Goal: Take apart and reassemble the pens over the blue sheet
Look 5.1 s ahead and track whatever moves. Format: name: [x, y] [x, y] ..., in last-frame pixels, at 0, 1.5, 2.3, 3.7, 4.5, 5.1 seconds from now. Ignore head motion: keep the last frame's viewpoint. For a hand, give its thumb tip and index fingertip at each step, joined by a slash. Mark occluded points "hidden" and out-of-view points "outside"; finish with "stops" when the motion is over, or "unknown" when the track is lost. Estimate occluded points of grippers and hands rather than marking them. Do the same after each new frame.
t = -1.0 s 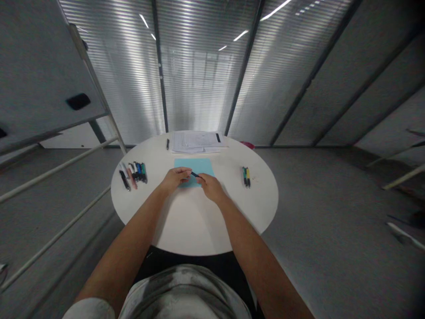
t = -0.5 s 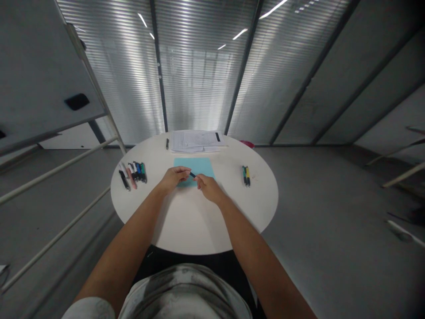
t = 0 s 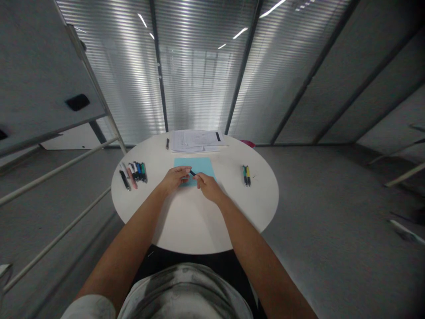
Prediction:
black pen: [194, 175] [193, 174] [192, 173] [197, 171] [220, 175] [223, 179]
left hand: [190, 170]/[190, 169] [187, 167]/[187, 167] [185, 167]/[185, 165] [183, 166]/[184, 163] [177, 175]/[182, 172] [181, 177]/[184, 175]
right hand: [196, 177]/[194, 181] [197, 176]/[195, 181] [197, 176]/[196, 181] [204, 168]/[202, 170] [233, 164]/[228, 169] [238, 165]/[232, 169]

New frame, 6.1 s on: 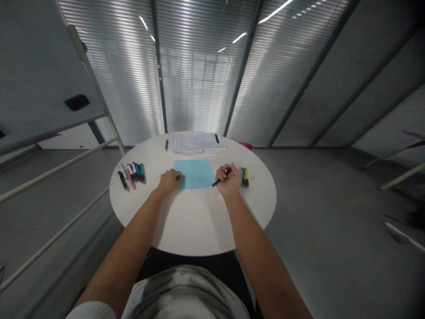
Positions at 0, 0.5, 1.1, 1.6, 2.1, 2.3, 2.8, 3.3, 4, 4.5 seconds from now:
black pen: [220, 179] [211, 171] [213, 176] [213, 175] [216, 175] [218, 176] [214, 181] [219, 174] [238, 168] [238, 171]
right hand: [232, 162]/[228, 169] [209, 167]/[207, 169] [208, 174]/[204, 180] [210, 173]/[206, 179] [214, 170]/[207, 174] [214, 169]/[211, 167] [212, 170]/[216, 165] [216, 177]/[217, 167] [240, 175]/[240, 171] [241, 177]/[242, 174]

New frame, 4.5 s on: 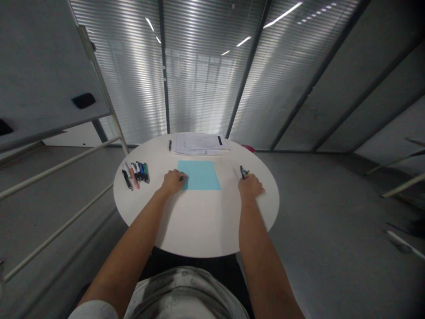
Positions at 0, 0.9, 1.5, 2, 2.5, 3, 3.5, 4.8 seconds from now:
green pen with black grip: [147, 173] [147, 173] [147, 171] [152, 170] [162, 165] [190, 167] [202, 171] [201, 171]
left hand: [183, 179]/[187, 177] [184, 179]/[187, 177] [173, 172]/[172, 174] [174, 172]/[173, 173] [172, 174]/[174, 173] [179, 167]/[179, 165] [190, 172]/[188, 169] [189, 170]/[188, 171]
right hand: [245, 180]/[247, 177] [211, 183]/[208, 180] [212, 182]/[209, 180] [212, 183]/[209, 180] [212, 182]/[209, 180] [212, 182]/[209, 180] [212, 172]/[209, 175] [216, 169]/[212, 170]

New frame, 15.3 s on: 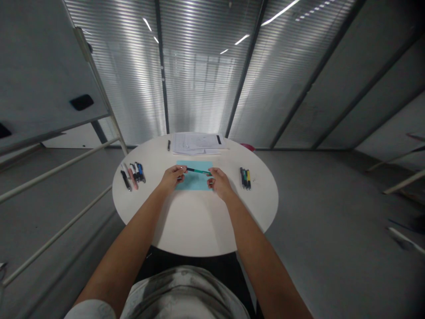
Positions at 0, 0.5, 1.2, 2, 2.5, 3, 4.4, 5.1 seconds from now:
green pen with black grip: [199, 172] [200, 173] [200, 171] [206, 168] [206, 169] [204, 170] [212, 169] [227, 169]
left hand: [186, 169]/[186, 169] [187, 169]/[186, 170] [187, 169]/[186, 171] [181, 169]/[180, 168] [184, 176]/[184, 175] [186, 180]/[185, 175] [185, 170]/[184, 170] [183, 170]/[182, 169]
right hand: [211, 169]/[210, 171] [210, 170]/[209, 171] [209, 173]/[210, 171] [216, 170]/[216, 169] [216, 171]/[215, 170] [215, 171]/[214, 170] [224, 168]/[224, 169] [230, 172]/[228, 170]

